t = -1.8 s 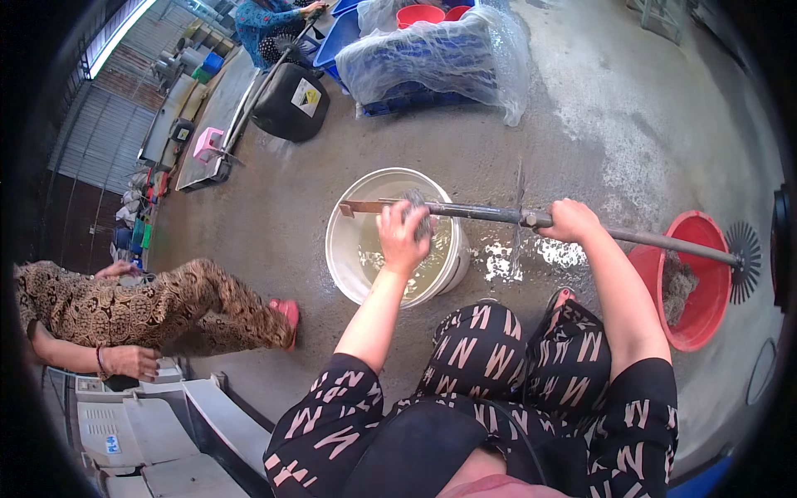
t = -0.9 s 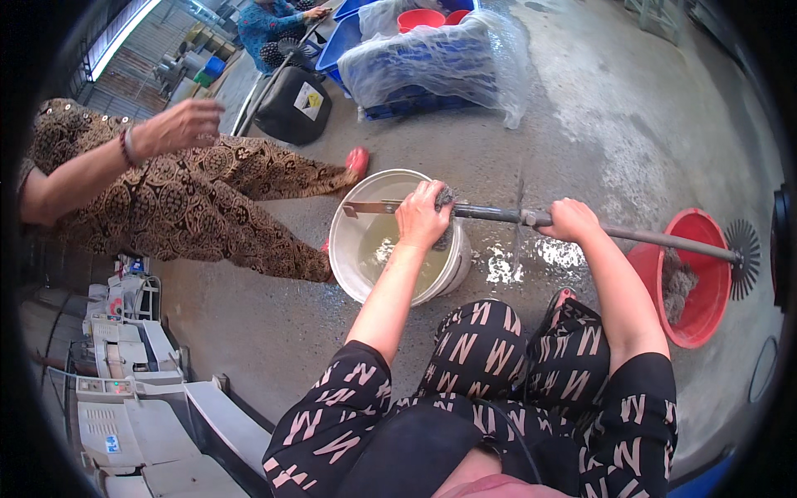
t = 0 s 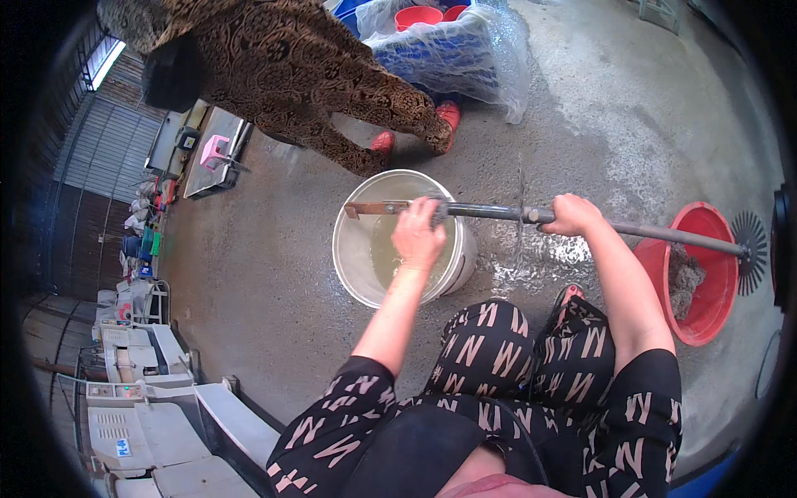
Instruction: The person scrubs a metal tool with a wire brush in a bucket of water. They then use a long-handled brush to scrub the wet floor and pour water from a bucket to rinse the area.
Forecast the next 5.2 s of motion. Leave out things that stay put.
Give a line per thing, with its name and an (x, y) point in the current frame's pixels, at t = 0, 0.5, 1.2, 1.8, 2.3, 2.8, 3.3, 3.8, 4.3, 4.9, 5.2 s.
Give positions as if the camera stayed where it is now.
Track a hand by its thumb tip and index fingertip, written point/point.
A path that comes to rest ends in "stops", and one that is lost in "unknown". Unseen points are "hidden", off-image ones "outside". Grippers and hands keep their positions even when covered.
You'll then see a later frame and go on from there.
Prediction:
gray steel wool scrubber: (437, 210) (450, 212) (459, 208) (441, 213) (451, 214) (466, 213) (445, 214) (451, 210) (455, 216) (448, 216) (464, 215)
left hand: (439, 226)/(441, 206) (449, 226)/(450, 207) (458, 224)/(454, 205) (444, 224)/(438, 203) (451, 229)/(448, 213) (462, 232)/(461, 213) (442, 225)/(438, 207) (447, 222)/(444, 207) (451, 232)/(449, 214) (447, 237)/(447, 219) (462, 238)/(463, 221)

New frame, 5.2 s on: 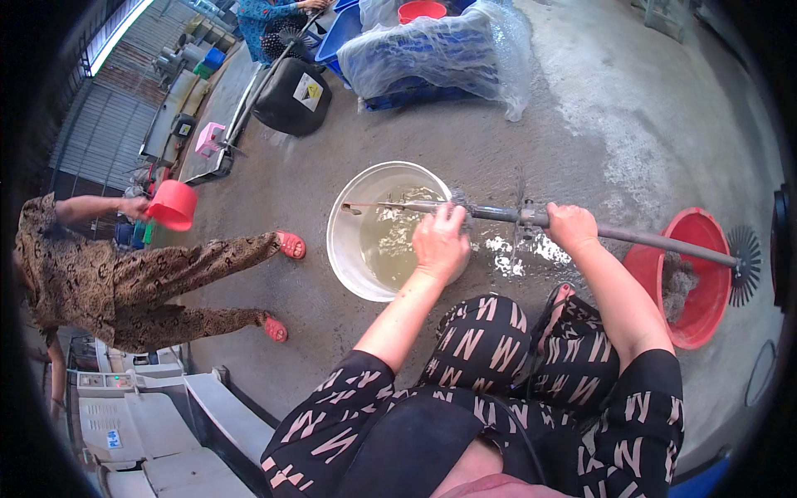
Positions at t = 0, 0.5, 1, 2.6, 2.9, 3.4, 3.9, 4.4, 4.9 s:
gray steel wool scrubber: (460, 209) (423, 206) (425, 207) (407, 208) (424, 204) (447, 204) (396, 275) (404, 218) (406, 251)
left hand: (457, 232)/(458, 215) (423, 224)/(420, 206) (423, 222)/(421, 205) (418, 222)/(417, 205) (425, 219)/(423, 202) (445, 225)/(447, 207) (403, 269)/(401, 257) (416, 222)/(403, 212) (416, 259)/(406, 237)

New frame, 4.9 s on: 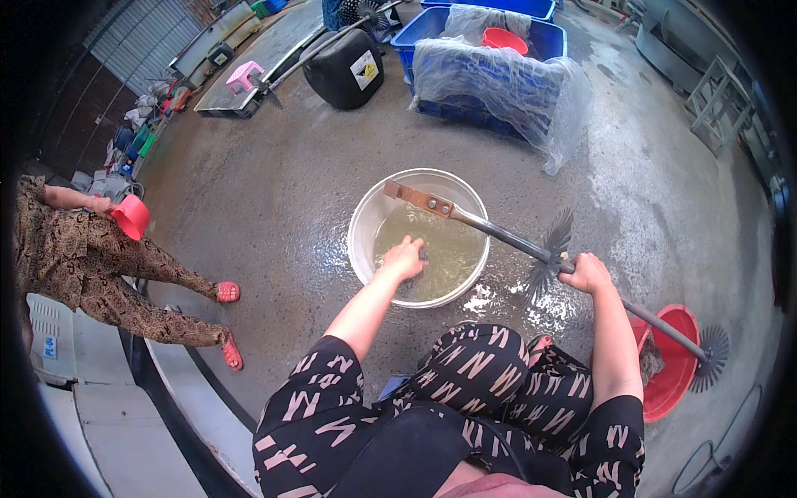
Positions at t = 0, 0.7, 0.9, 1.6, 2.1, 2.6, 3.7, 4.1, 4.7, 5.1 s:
long metal shaft with spoked discs: (560, 263) (559, 263) (561, 262) (560, 262) (553, 263) (550, 267) (550, 262) (545, 249) (553, 258) (557, 256)
gray steel wool scrubber: (420, 255) (416, 223) (422, 207) (423, 266) (478, 224) (484, 225) (457, 219) (445, 211) (436, 253) (501, 218)
left hand: (427, 266)/(423, 242) (417, 237)/(414, 220) (425, 219)/(423, 198) (416, 272)/(427, 263) (467, 228)/(477, 214) (487, 234)/(485, 222) (465, 216)/(457, 203) (439, 229)/(450, 216) (435, 266)/(445, 244) (498, 226)/(493, 208)
right hand: (563, 278)/(574, 274) (555, 278)/(570, 268) (560, 279)/(573, 272) (556, 277)/(573, 269) (554, 278)/(571, 268) (559, 281)/(567, 270) (565, 273)/(567, 266) (550, 264)/(561, 254) (555, 273)/(568, 265) (562, 268)/(574, 266)

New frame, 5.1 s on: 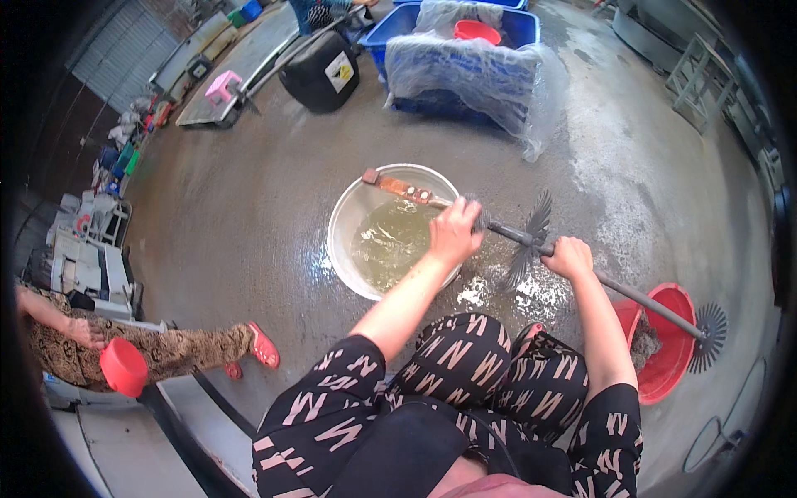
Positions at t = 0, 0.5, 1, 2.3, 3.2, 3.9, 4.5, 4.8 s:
long metal shaft with spoked discs: (539, 247) (542, 242) (539, 246) (545, 259) (544, 258) (549, 260) (548, 259) (543, 255)
gray steel wool scrubber: (477, 215) (395, 191) (374, 190) (388, 200) (383, 202) (385, 204) (410, 227) (402, 269)
left hand: (475, 223)/(468, 206) (402, 186)/(389, 178) (375, 176)/(364, 163) (392, 191)/(382, 171) (376, 186)/(364, 182) (383, 181)/(366, 178) (413, 212)/(400, 200) (407, 277)/(412, 253)
right hand: (544, 259)/(557, 255) (549, 258)/(554, 243) (549, 260)/(553, 245) (553, 265)/(558, 258) (553, 273)/(560, 260) (558, 274)/(564, 261) (552, 272)/(561, 260) (549, 267)/(559, 256)

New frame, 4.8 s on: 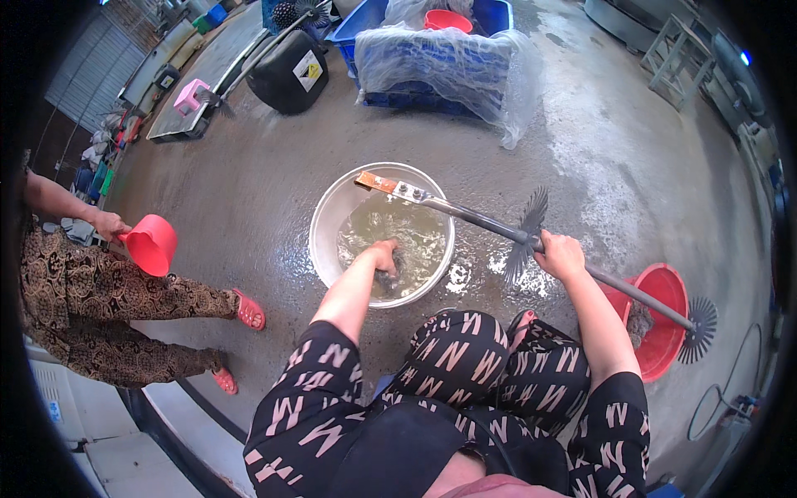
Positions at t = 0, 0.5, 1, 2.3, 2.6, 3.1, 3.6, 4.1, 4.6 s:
long metal shaft with spoked discs: (532, 242) (527, 238) (527, 235) (519, 232) stops
gray steel wool scrubber: (389, 266) (439, 204) (449, 200) (440, 194) (430, 210) (430, 213) (431, 214) (444, 191) (455, 191)
left hand: (395, 273)/(397, 249) (451, 208)/(438, 192) (455, 208)/(452, 198) (452, 197)/(445, 191) (446, 188)/(438, 182) (446, 185)/(438, 179) (445, 188)/(436, 181) (453, 198)/(448, 193) (466, 201)/(460, 195)
right hand: (539, 254)/(548, 242) (536, 254)/(543, 243) (536, 251)/(537, 243) (524, 251)/(527, 246) (524, 253)/(529, 253) (524, 252)/(531, 254) (523, 254)/(529, 256) (523, 252)/(532, 243) (524, 247)/(530, 241)

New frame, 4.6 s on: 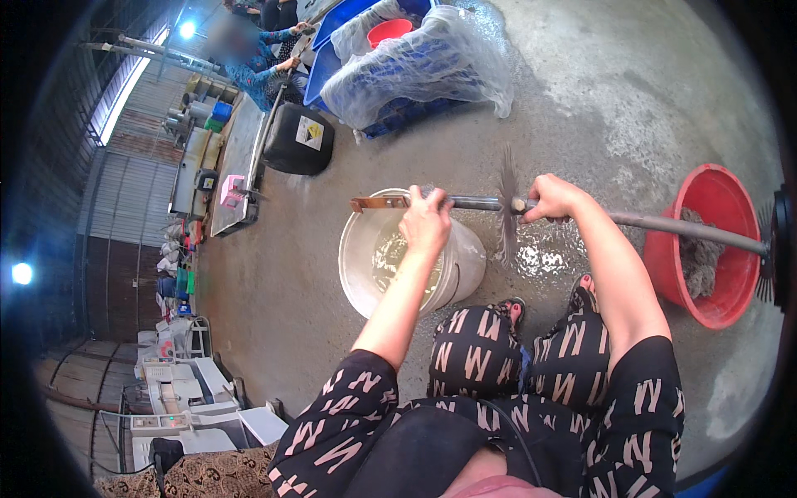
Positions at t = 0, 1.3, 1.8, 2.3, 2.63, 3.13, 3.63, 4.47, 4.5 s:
gray steel wool scrubber: (435, 198) (424, 219) (418, 233) (425, 258) (455, 196) (430, 219) (437, 209) (451, 194) (445, 193)
left hand: (449, 203)/(442, 199) (431, 203)/(425, 198) (425, 241)/(421, 231) (433, 261)/(431, 242) (460, 201)/(449, 194) (439, 202)/(430, 195) (444, 202)/(435, 193) (451, 202)/(443, 192) (454, 202)/(447, 192)

